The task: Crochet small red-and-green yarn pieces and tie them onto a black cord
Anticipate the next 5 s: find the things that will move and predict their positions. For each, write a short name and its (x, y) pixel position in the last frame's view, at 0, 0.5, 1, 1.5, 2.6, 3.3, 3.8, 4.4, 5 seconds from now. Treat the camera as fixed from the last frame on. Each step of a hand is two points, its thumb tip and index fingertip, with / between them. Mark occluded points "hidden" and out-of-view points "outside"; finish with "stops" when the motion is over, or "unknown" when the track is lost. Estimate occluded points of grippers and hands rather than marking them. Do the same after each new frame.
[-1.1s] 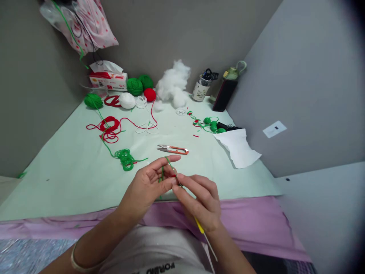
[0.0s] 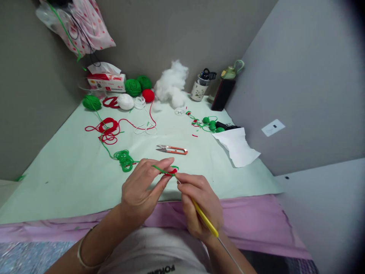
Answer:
yellow-handled crochet hook: (205, 219) (200, 224) (211, 189) (203, 209) (217, 202) (215, 194) (217, 205) (217, 201) (222, 190)
left hand: (166, 176)/(176, 159) (174, 175)/(173, 157) (174, 174)/(168, 153) (175, 174)/(177, 157) (175, 174)/(176, 157) (173, 174)/(175, 160) (175, 171)/(176, 157) (177, 174)/(176, 157) (176, 176)/(176, 164)
right hand: (186, 194)/(176, 189) (180, 195)/(171, 183) (194, 180)/(184, 182) (184, 190)/(176, 181) (194, 192)/(187, 185) (196, 186)/(189, 182) (195, 193)/(188, 185) (197, 190)/(191, 185) (207, 184)/(197, 181)

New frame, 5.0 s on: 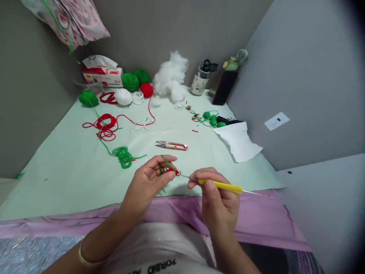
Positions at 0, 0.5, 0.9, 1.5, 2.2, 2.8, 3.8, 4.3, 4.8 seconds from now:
yellow-handled crochet hook: (222, 186) (223, 191) (225, 192) (225, 192) (223, 198) (212, 217) (222, 206) (208, 237) (215, 223)
left hand: (175, 172)/(174, 159) (178, 172)/(176, 160) (178, 172)/(177, 161) (178, 172)/(177, 163) (178, 174)/(177, 166) (182, 175)/(180, 162) (182, 175)/(175, 154) (176, 174)/(171, 156) (173, 175)/(172, 158)
right hand: (207, 179)/(197, 177) (204, 182)/(194, 179) (205, 182)/(196, 179) (205, 184)/(195, 181) (201, 188)/(191, 183) (192, 191)/(186, 183) (201, 189)/(192, 180) (184, 200)/(185, 184) (193, 201)/(183, 190)

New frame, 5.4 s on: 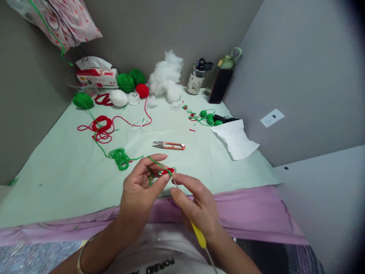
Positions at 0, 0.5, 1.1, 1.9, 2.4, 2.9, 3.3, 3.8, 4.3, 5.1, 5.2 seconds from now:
yellow-handled crochet hook: (197, 231) (211, 211) (211, 208) (204, 222) (218, 184) (211, 180) (209, 177) (216, 178) (212, 174) (189, 197) (195, 197)
small red, white and green crochet piece: (168, 172) (167, 171) (167, 173) (164, 172) (165, 176) (177, 179) (176, 177) (170, 173) (172, 176) (171, 176) (174, 181)
left hand: (169, 172)/(164, 156) (171, 172)/(167, 155) (171, 173)/(170, 150) (170, 173)/(167, 148) (167, 177)/(174, 159) (178, 177)/(180, 164) (177, 174)/(177, 155) (172, 170)/(173, 152) (176, 171)/(175, 153) (178, 169)/(174, 149) (176, 169)/(177, 153)
right hand: (175, 191)/(170, 179) (183, 188)/(173, 183) (187, 189)/(175, 182) (186, 198)/(174, 188) (202, 181)/(193, 179) (192, 176)/(184, 174) (193, 173)/(185, 173) (201, 173)/(193, 171) (196, 170)/(188, 170) (178, 178)/(171, 168) (181, 178)/(173, 169)

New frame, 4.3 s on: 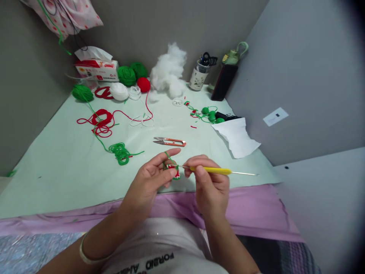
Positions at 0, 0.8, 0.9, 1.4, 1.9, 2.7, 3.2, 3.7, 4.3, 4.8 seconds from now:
yellow-handled crochet hook: (216, 170) (192, 193) (197, 193) (210, 173) (221, 169) (209, 172) (219, 171) (190, 203) (216, 168) (215, 184)
small red, white and green crochet piece: (175, 172) (173, 172) (176, 177) (177, 172) (173, 176) (179, 180) (173, 178) (175, 179) (176, 181) (178, 182)
right hand: (199, 166)/(191, 166) (181, 173)/(174, 163) (183, 174)/(176, 165) (188, 168)/(179, 164) (208, 165)/(198, 165) (192, 167)/(185, 165) (201, 167)/(194, 167) (181, 178)/(174, 168) (201, 167)/(193, 169) (195, 175)/(188, 169)

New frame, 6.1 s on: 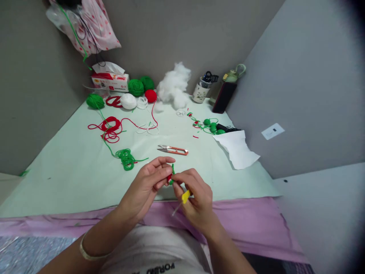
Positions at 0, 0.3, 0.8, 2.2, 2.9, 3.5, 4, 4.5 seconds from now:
yellow-handled crochet hook: (185, 197) (206, 179) (204, 174) (197, 160) (185, 122) (194, 118) (184, 132) (188, 130)
small red, white and green crochet piece: (171, 179) (180, 173) (180, 170) (173, 165) (167, 118) (165, 115) (171, 120) hidden
left hand: (173, 166)/(175, 160) (168, 163)/(169, 157) (179, 176)/(166, 174) (173, 161)/(170, 160) (162, 136)/(167, 138) (164, 136)/(165, 135) (163, 159)/(166, 151) (154, 155)/(161, 144)
right hand: (177, 187)/(170, 181) (183, 170)/(183, 170) (181, 167)/(181, 163) (175, 163)/(178, 155) (176, 130)/(179, 141) (183, 124)/(185, 131) (178, 137)/(181, 141) (188, 135)/(183, 136)

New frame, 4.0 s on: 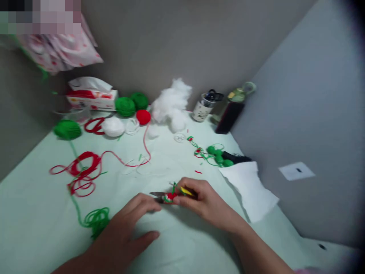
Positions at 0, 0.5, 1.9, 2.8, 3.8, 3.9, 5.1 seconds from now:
yellow-handled crochet hook: (188, 192) (192, 177) (186, 177) (179, 175) stops
small red, white and green crochet piece: (169, 198) hidden (197, 152) stops
thin metal yarn needle: hidden hidden hidden (78, 54) (170, 180) (174, 186) hidden
left hand: (157, 229)/(161, 211) (145, 219)/(154, 201) (187, 237)/(188, 237) (176, 209)/(184, 200) (167, 187)/(172, 187) (168, 184)/(171, 184) (172, 192)/(170, 194)
right hand: (178, 194)/(184, 198) (192, 180)/(185, 180) (189, 169)/(188, 173) (72, 48)/(77, 46) (175, 168)/(174, 172) (177, 178)/(176, 181) (181, 182)/(178, 177)

